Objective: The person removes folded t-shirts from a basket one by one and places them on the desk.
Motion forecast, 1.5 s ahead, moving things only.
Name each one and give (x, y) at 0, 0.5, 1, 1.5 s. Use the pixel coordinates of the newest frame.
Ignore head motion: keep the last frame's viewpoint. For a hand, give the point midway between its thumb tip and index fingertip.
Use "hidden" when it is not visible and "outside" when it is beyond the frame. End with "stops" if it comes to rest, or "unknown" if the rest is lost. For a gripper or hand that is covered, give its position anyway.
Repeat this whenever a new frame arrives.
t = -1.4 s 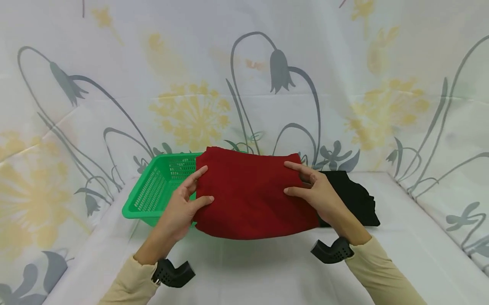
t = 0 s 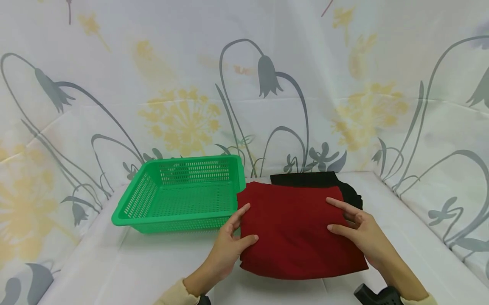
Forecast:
folded red t-shirt: (299, 230) (321, 243) (340, 253) (351, 261)
left hand: (255, 218) (277, 233) (294, 244) (308, 256)
right hand: (327, 210) (347, 219) (368, 228) (376, 232)

